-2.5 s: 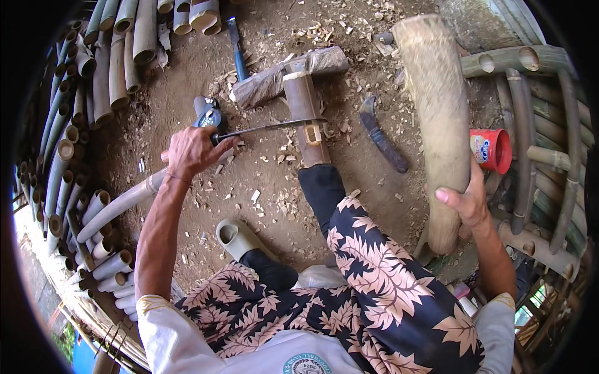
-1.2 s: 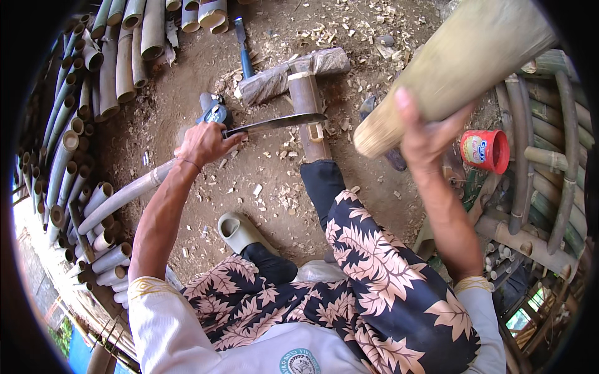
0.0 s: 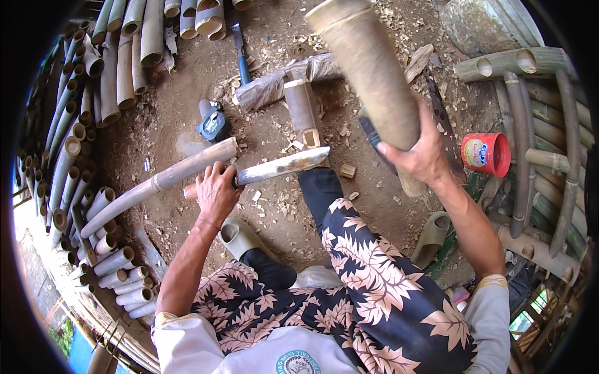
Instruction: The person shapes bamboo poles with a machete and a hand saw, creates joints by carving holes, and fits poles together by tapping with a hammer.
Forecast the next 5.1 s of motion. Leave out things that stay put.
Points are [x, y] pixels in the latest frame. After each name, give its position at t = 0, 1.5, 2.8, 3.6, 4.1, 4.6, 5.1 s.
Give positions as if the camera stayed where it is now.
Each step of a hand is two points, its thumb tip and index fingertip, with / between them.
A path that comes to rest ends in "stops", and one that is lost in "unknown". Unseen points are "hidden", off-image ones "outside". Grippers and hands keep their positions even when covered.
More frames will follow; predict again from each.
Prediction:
machete with wooden handle: [262, 172] [260, 138] [191, 104] stops
wooden club mallet: [374, 84] [344, 109] [427, 249] [388, 242] [365, 238] stops
short carving knife with dark handle: [373, 137] [373, 137] [373, 137] [373, 137] [373, 137] [376, 138] [393, 150]
short bamboo tube with carved hole: [304, 117] [304, 117] [304, 117] [304, 117] [304, 127] [314, 130] [312, 133]
short grey wooden log: [286, 78] [286, 78] [282, 78] [298, 108] stops
left hand: [240, 185]/[233, 175] [243, 149]/[223, 152] [260, 101]/[254, 76] [293, 121]/[266, 113] [321, 153]/[304, 146] [333, 167]/[317, 158] [350, 204]/[337, 192]
right hand: [382, 146]/[405, 87] [375, 168]/[381, 111] [404, 241]/[407, 224] [386, 236]/[391, 217] [366, 231]/[367, 210] [379, 156]/[387, 137] [397, 175]/[390, 150]

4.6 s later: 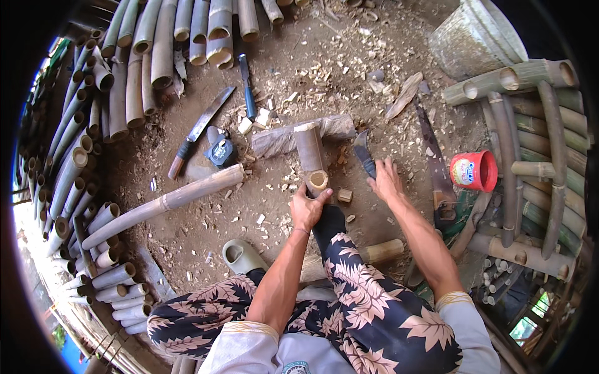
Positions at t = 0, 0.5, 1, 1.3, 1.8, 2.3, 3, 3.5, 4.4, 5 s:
short carving knife with dark handle: [368, 164] [381, 168] [343, 183] [323, 206] [329, 171] [327, 181] [326, 206] [325, 180] [352, 183] [285, 198]
left hand: [329, 192]/[314, 184] [346, 224]/[334, 215] [334, 193]/[353, 187] [324, 205]/[316, 228] [322, 183]/[338, 179] [333, 189]/[343, 200] [327, 205]/[331, 222] [325, 187]/[339, 193] [267, 194]/[259, 175] [273, 230]/[267, 217]
right hand: [371, 180]/[378, 163] [388, 197]/[381, 175] [360, 209]/[352, 196] [321, 231]/[322, 218] [349, 199]/[341, 186] [347, 201]/[343, 189] [334, 223]/[337, 211] [344, 197]/[338, 184] [367, 178]/[359, 189] [296, 192]/[288, 208]

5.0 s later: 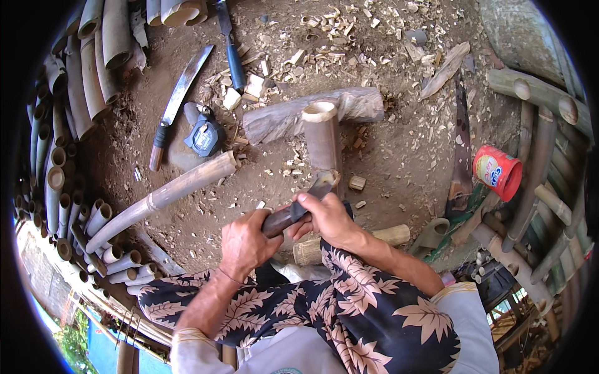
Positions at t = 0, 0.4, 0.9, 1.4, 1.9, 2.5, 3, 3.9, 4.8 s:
short carving knife with dark handle: [292, 213] [302, 215] [313, 175] [328, 223] [297, 216] [298, 213] [337, 221] [298, 210] [301, 204]
left hand: [277, 234]/[270, 217] [288, 234]/[278, 225] [326, 190]/[317, 195] [312, 250]/[306, 236] [275, 227]/[276, 218] [273, 222]/[276, 210] [331, 245]/[323, 230] [291, 223]/[281, 219] [281, 207]/[277, 205]
right hand: [304, 193]/[294, 210] [307, 195]/[299, 207] [347, 171]/[326, 174] [330, 206]/[322, 212] [314, 203]/[302, 204] [312, 205]/[299, 204] [328, 214]/[327, 218] [299, 195]/[296, 208] [321, 197]/[309, 197]

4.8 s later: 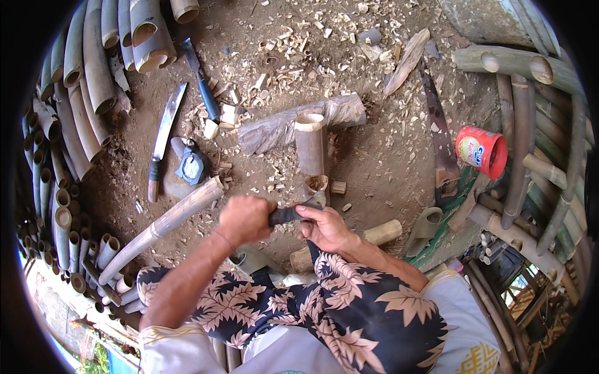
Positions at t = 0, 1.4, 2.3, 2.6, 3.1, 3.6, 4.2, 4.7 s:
short carving knife with dark handle: [285, 215] [299, 225] [357, 223] [349, 208] [346, 203] [344, 172] [325, 224] [350, 213]
left hand: [268, 221]/[264, 219] [298, 243]/[282, 231] [335, 225]/[312, 203] [342, 193]/[338, 205] [332, 189]/[337, 192] [311, 188]/[329, 178] [319, 204]/[316, 217] [337, 197]/[354, 194]
right hand: [302, 206]/[292, 208] [309, 210]/[298, 210] [360, 234]/[359, 211] [348, 219]/[345, 201] [348, 211]/[345, 196] [334, 199]/[337, 198] [321, 226]/[323, 215] [359, 220]/[352, 203]

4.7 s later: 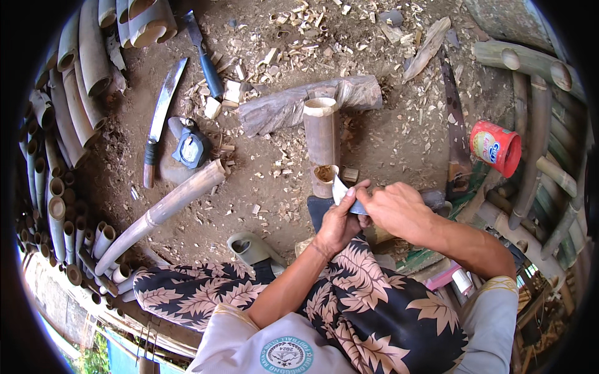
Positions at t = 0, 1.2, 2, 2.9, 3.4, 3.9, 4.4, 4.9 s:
short carving knife with dark handle: [362, 204] [352, 209] [350, 205] [364, 175] [358, 189] [359, 189] [296, 211] [319, 182]
left hand: [350, 186]/[367, 183] [343, 188]/[355, 192] [342, 186]/[358, 189] [328, 170]/[343, 182] [339, 176]/[352, 195] [352, 213]/[354, 202] [291, 236]/[282, 221] [300, 191]/[292, 190]
right hand: [372, 212]/[366, 194] [356, 220]/[354, 198] [361, 214]/[358, 196] [353, 191]/[355, 183] [364, 195]/[361, 184] [353, 192]/[358, 186] [296, 196]/[293, 211] [339, 170]/[323, 173]

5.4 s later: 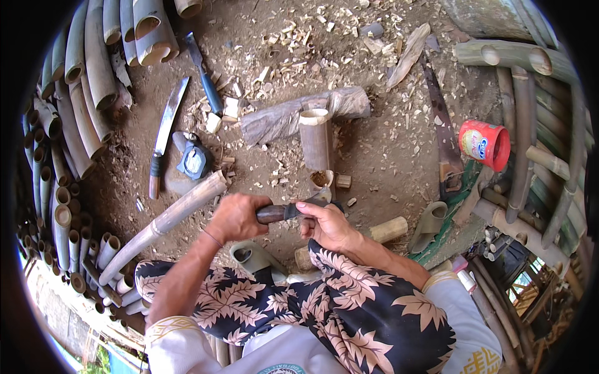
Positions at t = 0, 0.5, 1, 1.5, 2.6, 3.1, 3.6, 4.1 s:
short carving knife with dark handle: [285, 211] [330, 215] [302, 220] [296, 220] [300, 178] [283, 201] [327, 211] [291, 197]
left hand: [265, 224]/[267, 212] [330, 243]/[318, 230] [275, 239]/[278, 225] [272, 234]/[274, 223] [295, 187]/[288, 187] [262, 205]/[261, 204] [331, 236]/[323, 219] [272, 201]/[269, 196]
right hand: [303, 202]/[294, 207] [324, 198]/[323, 209] [311, 209]/[299, 209] [311, 207]/[298, 210] [333, 177]/[315, 178] [310, 197]/[294, 196] [324, 196]/[323, 204] [305, 186]/[293, 186]

